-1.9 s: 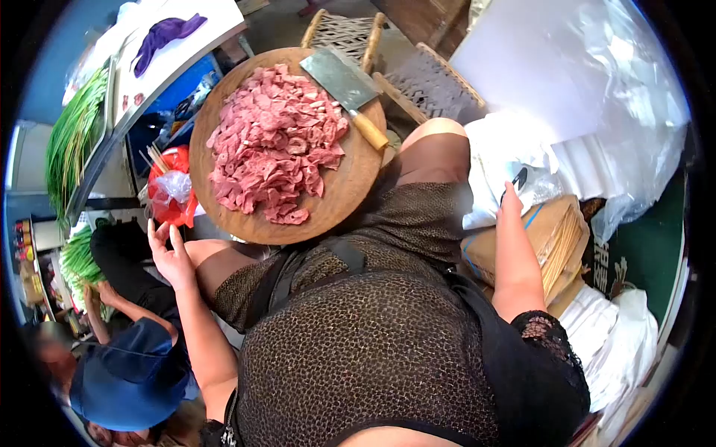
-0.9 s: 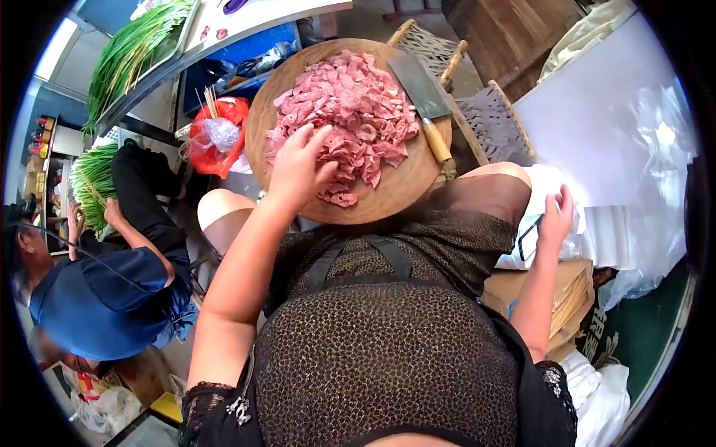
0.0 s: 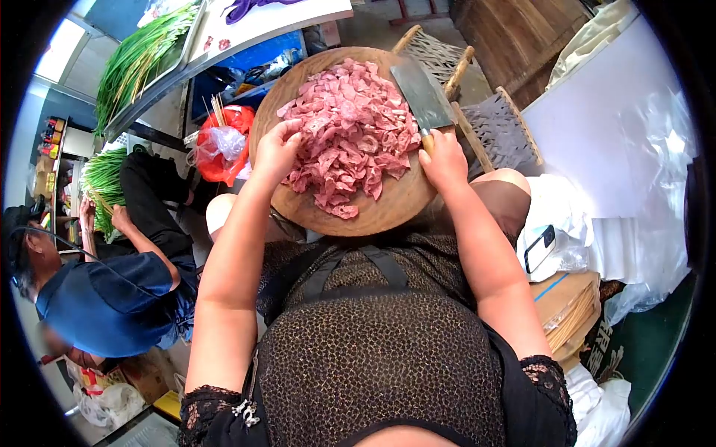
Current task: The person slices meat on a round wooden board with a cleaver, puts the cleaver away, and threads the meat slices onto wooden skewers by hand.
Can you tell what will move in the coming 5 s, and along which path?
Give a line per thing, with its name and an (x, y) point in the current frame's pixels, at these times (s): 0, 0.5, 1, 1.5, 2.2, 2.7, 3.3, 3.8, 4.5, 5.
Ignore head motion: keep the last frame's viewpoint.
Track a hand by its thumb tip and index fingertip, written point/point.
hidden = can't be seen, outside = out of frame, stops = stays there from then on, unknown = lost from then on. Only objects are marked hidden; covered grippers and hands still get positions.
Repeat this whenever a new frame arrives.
cleaver with wooden handle: (423, 98) (419, 106) (409, 111) stops
left hand: (301, 135)/(299, 124) (310, 121)/(310, 117) (341, 182)/(299, 134) (328, 148)/(313, 116) (342, 207)/(303, 165) (338, 167)/(341, 141) (334, 156)/(334, 149) (314, 168)/(312, 154) (304, 132)/(302, 119) (315, 150)/(311, 131)

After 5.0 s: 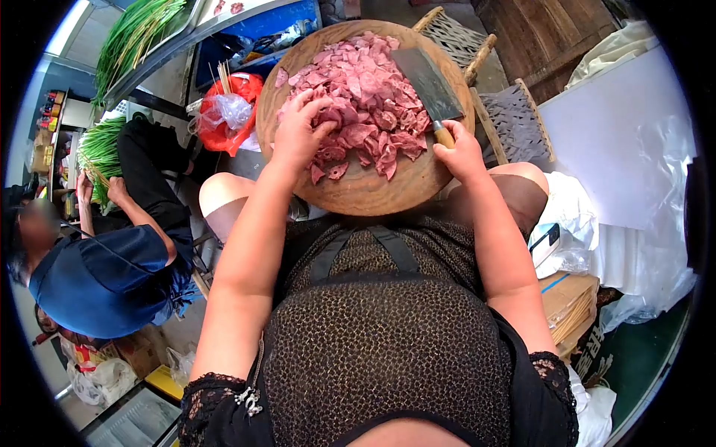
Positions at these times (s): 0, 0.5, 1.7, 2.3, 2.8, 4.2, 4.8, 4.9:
cleaver with wooden handle: (428, 88) (431, 91) (384, 217) (387, 219) (403, 198) (395, 198) (379, 207) (367, 198)
left hand: (330, 122)/(327, 102) (315, 111)/(315, 106) (359, 212)/(365, 203) (357, 210)/(367, 196) (349, 192)/(355, 185) (354, 207)/(360, 196) (364, 208)/(372, 195) (359, 206)/(370, 192)
right hand: (437, 145)/(445, 125) (442, 147)/(448, 126) (438, 260)/(431, 234) (433, 260)/(433, 236) (453, 234)/(448, 216) (443, 245)/(433, 229) (425, 242)/(423, 222) (417, 236)/(417, 215)

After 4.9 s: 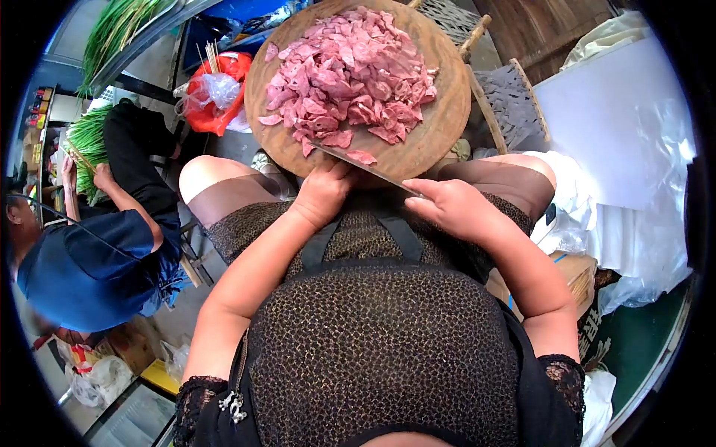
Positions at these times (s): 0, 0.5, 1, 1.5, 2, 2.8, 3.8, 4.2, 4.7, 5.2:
cleaver with wooden handle: (362, 167) (400, 150) (409, 140) (411, 140) (411, 145) (396, 168) (408, 132) (397, 115) (359, 144) (349, 114)
left hand: (354, 177)/(364, 163) (329, 90)/(335, 82) (330, 93)/(334, 84) (340, 94)/(335, 89) (332, 169)/(337, 153) (351, 172)/(354, 167) (337, 125)/(342, 106) (327, 143)/(311, 93) (326, 145)/(292, 96) (326, 143)/(282, 94)
right hand: (417, 205)/(415, 185) (457, 198)/(450, 181) (453, 181)/(446, 169) (454, 183)/(445, 173) (454, 187)/(447, 174) (449, 213)/(443, 195) (456, 181)/(449, 171) (443, 168)/(439, 156) (420, 187)/(415, 161) (408, 158)/(406, 133)

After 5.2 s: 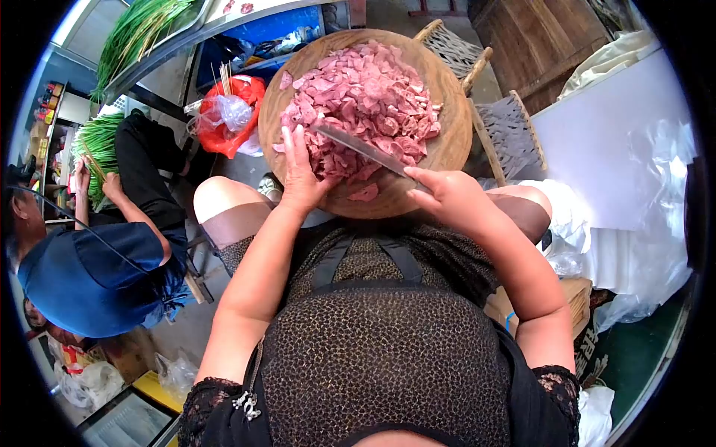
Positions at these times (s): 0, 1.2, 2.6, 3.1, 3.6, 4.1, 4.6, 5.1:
cleaver with wooden handle: (362, 150) (420, 132) (397, 127) (410, 121) (357, 147) (434, 119) (368, 154) (415, 105)
left hand: (337, 175)/(299, 125) (357, 143)/(367, 114) (340, 172)/(316, 118) (342, 176)/(304, 122) (345, 176)/(301, 124) stops
right hand: (415, 193)/(413, 169) (446, 192)/(444, 174) (422, 178)/(420, 158) (439, 177)/(435, 159) (406, 201)/(407, 178) (449, 164)/(445, 154) (403, 202)/(401, 180) (432, 157)/(432, 146)

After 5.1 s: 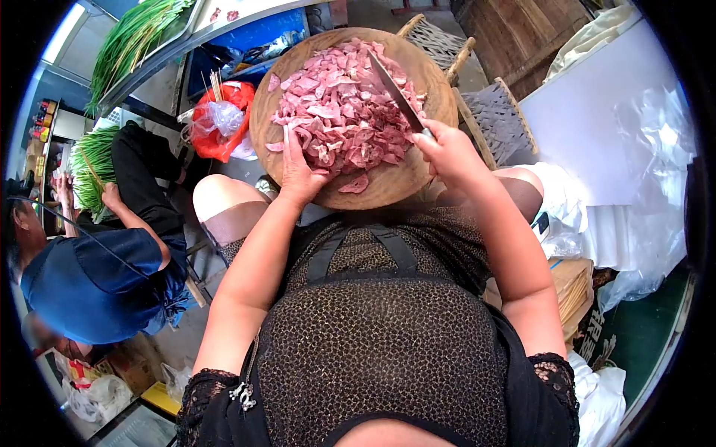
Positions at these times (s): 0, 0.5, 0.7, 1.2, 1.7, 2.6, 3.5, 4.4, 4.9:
cleaver with wooden handle: (396, 94) (355, 132) (356, 136) (381, 102) (408, 90) outside outside outside outside
left hand: (340, 168)/(289, 123) (340, 168)/(291, 125) (340, 166)/(289, 124) (338, 157)/(303, 116) (344, 126)/(338, 70) (307, 103)/(305, 72) (298, 92)/(297, 66) (299, 89)/(297, 67) (311, 96)/(308, 80)
right hand: (416, 141)/(416, 132) (402, 176)/(399, 153) (416, 186)/(409, 161) (413, 148)/(410, 136) (446, 128)/(436, 132) (411, 16)/outside outside outside (577, 203)/(574, 199)

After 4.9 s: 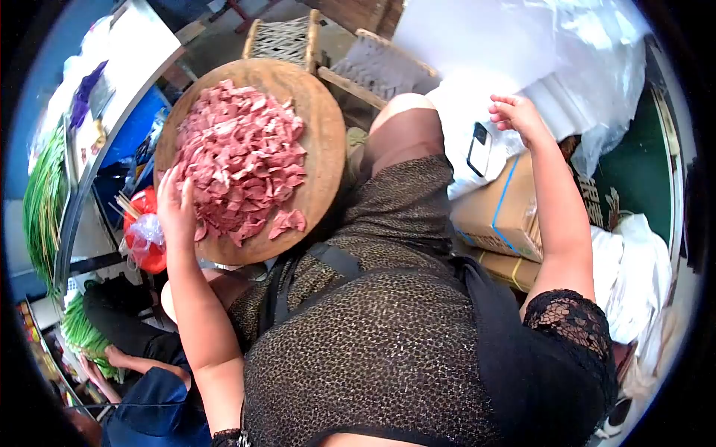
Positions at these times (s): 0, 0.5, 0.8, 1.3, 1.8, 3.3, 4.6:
bunch of wooden skewers: hidden hidden hidden (564, 183) (572, 173) (419, 117) (423, 108)
left hand: (190, 180)/(180, 167) (184, 184)/(177, 173) (176, 187)/(169, 174) (180, 212)/(172, 203) (181, 207)/(171, 198) (251, 134)/(243, 120) (232, 110)/(224, 95)
right hand: (497, 103)/(491, 100) (553, 189)/(553, 194) (543, 196)/(550, 207) (558, 201)/(562, 205) (569, 195)/(574, 203) (409, 146)/(405, 144) (413, 134)/(407, 133)

